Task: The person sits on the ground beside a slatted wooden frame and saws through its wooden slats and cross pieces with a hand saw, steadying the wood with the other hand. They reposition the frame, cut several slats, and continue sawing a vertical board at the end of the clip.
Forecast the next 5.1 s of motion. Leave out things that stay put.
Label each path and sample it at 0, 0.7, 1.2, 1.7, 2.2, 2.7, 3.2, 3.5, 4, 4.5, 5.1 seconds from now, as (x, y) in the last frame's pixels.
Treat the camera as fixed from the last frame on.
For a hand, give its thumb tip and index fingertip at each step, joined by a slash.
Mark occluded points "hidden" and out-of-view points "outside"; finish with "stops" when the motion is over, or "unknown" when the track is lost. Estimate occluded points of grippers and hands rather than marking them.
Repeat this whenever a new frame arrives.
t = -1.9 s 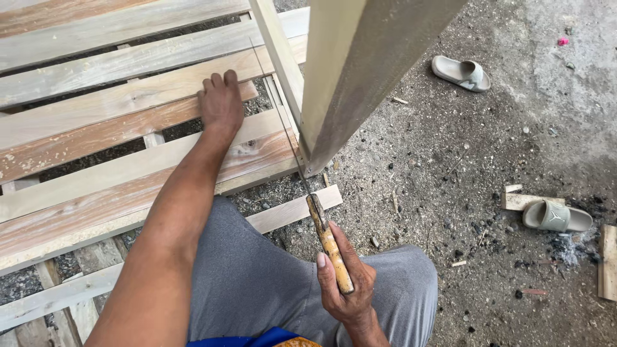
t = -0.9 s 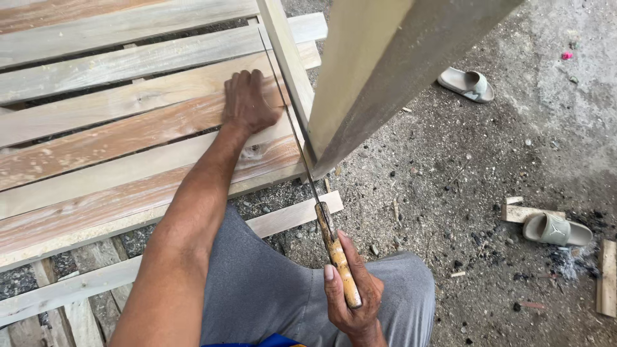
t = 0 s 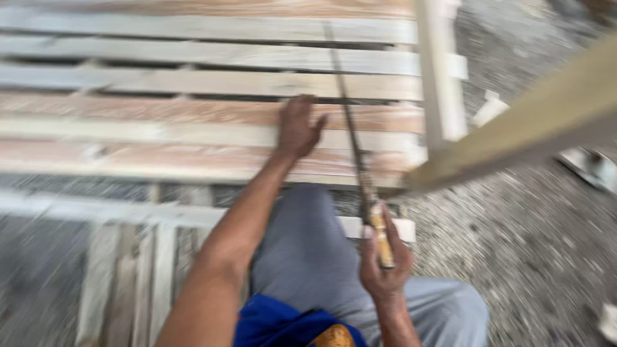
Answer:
hand saw with wooden handle: (360, 164) (269, 138) (235, 130) (244, 135) (257, 139) (235, 135) (253, 122) (260, 103) (252, 110) (266, 108) (366, 128)
reddish-brown wooden slat: (193, 111) (160, 108) (184, 111) (194, 115) (193, 116) (188, 116) (180, 115) (182, 115) (178, 112) (186, 116) (247, 118)
left hand: (327, 115)/(313, 97) (296, 131)/(277, 101) (315, 127)/(287, 104) (339, 132)/(319, 106) (329, 138)/(314, 113) (324, 132)/(306, 107) (297, 134)/(279, 106) (310, 131)/(295, 117) (311, 135)/(296, 106) (323, 134)/(304, 108) (332, 129)/(317, 110)
right hand: (371, 229)/(383, 204) (294, 199)/(305, 172) (268, 180)/(278, 155) (276, 189)/(286, 164) (287, 195)/(298, 169) (266, 188)/(276, 163) (280, 184)/(288, 158) (286, 166)/(293, 140) (278, 170)/(287, 145) (288, 170)/(299, 144) (367, 192)/(385, 168)

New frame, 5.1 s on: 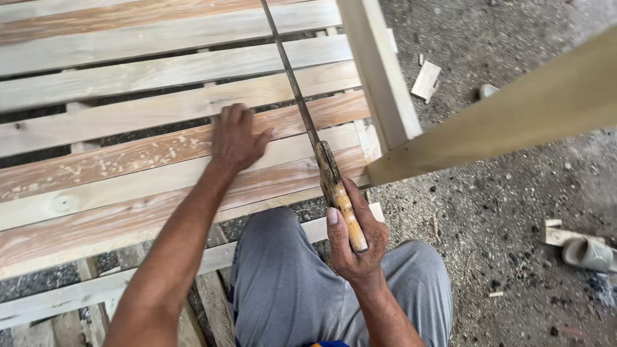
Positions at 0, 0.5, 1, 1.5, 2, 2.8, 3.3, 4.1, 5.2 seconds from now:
hand saw with wooden handle: (313, 137) (393, 200) (401, 243) (396, 232) (391, 229) (396, 226) (395, 224) (403, 211) (398, 192)
reddish-brown wooden slat: (169, 147) (203, 139) (211, 136) (208, 136) (213, 136) (216, 133) (215, 136) (194, 145) (202, 160)
left hand: (273, 134)/(250, 116) (326, 114)/(307, 101) (319, 94)/(313, 108) (317, 95)/(312, 112) (320, 95)/(313, 114) (327, 103)/(311, 115) (325, 93)/(319, 110) (343, 90)/(335, 103) (348, 108)/(335, 125)
right hand: (334, 208)/(346, 176) (402, 268)/(417, 238) (422, 318)/(435, 286) (412, 308)/(425, 275) (408, 306)/(419, 274) (416, 300)/(423, 267) (418, 294)/(424, 261) (429, 281)/(433, 249) (409, 265)/(425, 240)

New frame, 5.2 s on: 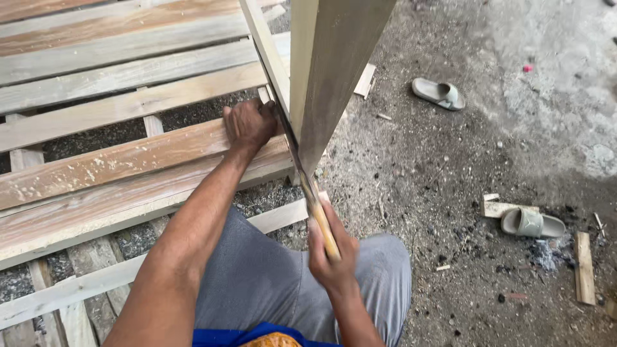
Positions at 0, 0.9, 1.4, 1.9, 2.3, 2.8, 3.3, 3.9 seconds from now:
hand saw with wooden handle: (298, 164) (313, 221) (293, 150) (303, 182) (309, 207) (310, 207) (322, 238) (289, 191)
reddish-brown wooden slat: (135, 157) (136, 159) (131, 161) (123, 162) (128, 158) (127, 156) (131, 143) (135, 143)
left hand: (272, 102)/(264, 119) (269, 100)/(263, 121) (271, 102)/(266, 123) (269, 105)/(265, 125) (271, 102)/(265, 118) (270, 103)/(265, 123) (256, 96)/(246, 87) (255, 108)/(249, 96)
right hand: (314, 227)/(325, 203) (328, 273)/(336, 243) (312, 223)/(323, 200) (318, 247)/(327, 223) (325, 264)/(336, 238) (323, 259)/(332, 233) (346, 310)/(353, 286) (309, 259)/(320, 231)

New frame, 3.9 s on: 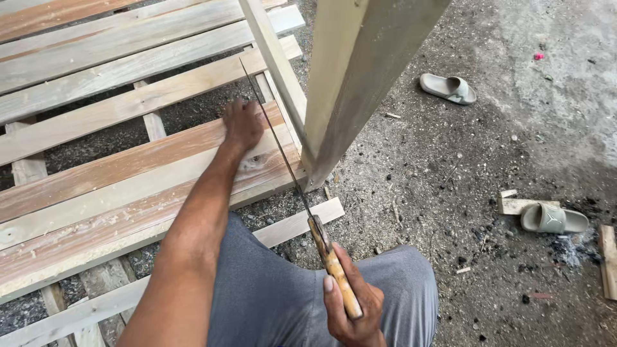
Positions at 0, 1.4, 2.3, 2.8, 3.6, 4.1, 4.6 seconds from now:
hand saw with wooden handle: (306, 204) hidden hidden hidden hidden hidden outside
reddish-brown wooden slat: (140, 160) (135, 147) stops
left hand: (261, 115)/(253, 103) outside outside outside outside outside outside

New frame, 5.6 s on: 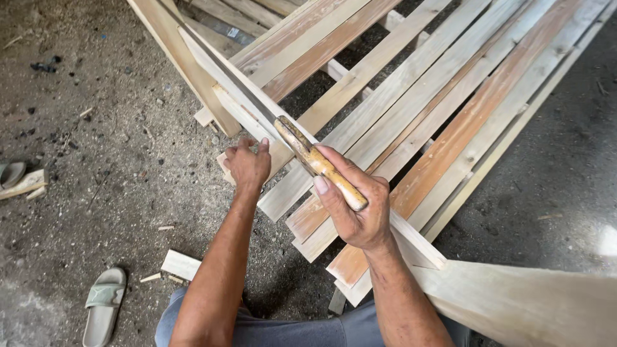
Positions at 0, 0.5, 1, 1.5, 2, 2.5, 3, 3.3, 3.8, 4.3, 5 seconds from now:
hand saw with wooden handle: (272, 118) (261, 129) (259, 133) (246, 147) (275, 142) (304, 146) (275, 169) (269, 182) (285, 138) (246, 194) (245, 215)
pale tan wooden slat: (352, 85) (347, 77) (346, 73) (344, 70) (335, 85) (334, 84) (333, 87) (335, 86) (332, 83) (334, 83) (325, 91)
left hand: (265, 142)/(252, 144) (260, 142)/(257, 149) (265, 142)/(260, 153) (255, 144)/(253, 146) (252, 147)/(248, 151) (256, 148)/(253, 152) (254, 158)/(248, 167) (247, 155)/(241, 169) (250, 148)/(247, 151) (223, 180)/(219, 185) (221, 185)/(221, 189)
right hand: (324, 179)/(324, 144) (312, 192)/(311, 160) (308, 191)/(308, 157) (296, 209)/(294, 176) (319, 197)/(323, 169) (338, 220)/(338, 183) (326, 241)/(320, 210) (333, 260)/(323, 232) (329, 196)/(334, 171) (293, 243)/(289, 220) (289, 262)/(286, 240)

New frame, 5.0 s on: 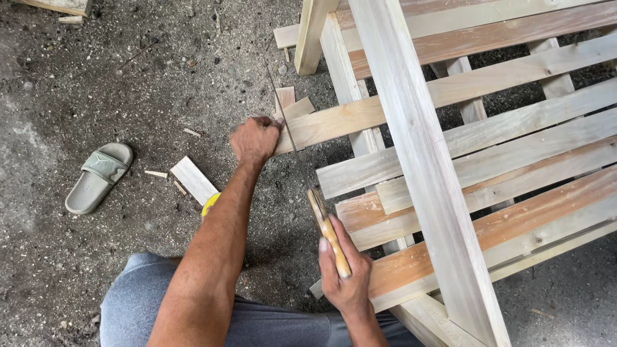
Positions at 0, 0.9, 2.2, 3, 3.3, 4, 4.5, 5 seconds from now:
hand saw with wooden handle: (306, 176) (293, 138) (311, 194) (315, 191) (325, 223) (304, 136) (307, 139) (332, 225)
pale tan wooden slat: (453, 89) (460, 87) (454, 95) (450, 94) (461, 91) (467, 94) (464, 99) (464, 90)
left hand: (279, 122)/(274, 126) (279, 158)/(273, 118) (275, 149)/(269, 129) (282, 152)/(271, 127) (279, 142)/(273, 124) (296, 152)/(279, 130) (297, 156)/(280, 127) (290, 148)/(271, 117)
right hand: (328, 248)/(335, 224) (311, 203)/(319, 184) (323, 254)/(333, 226) (326, 251)/(334, 223) (340, 273)/(349, 241) (312, 190)/(318, 171) (317, 197)/(324, 174) (356, 302)/(362, 273)

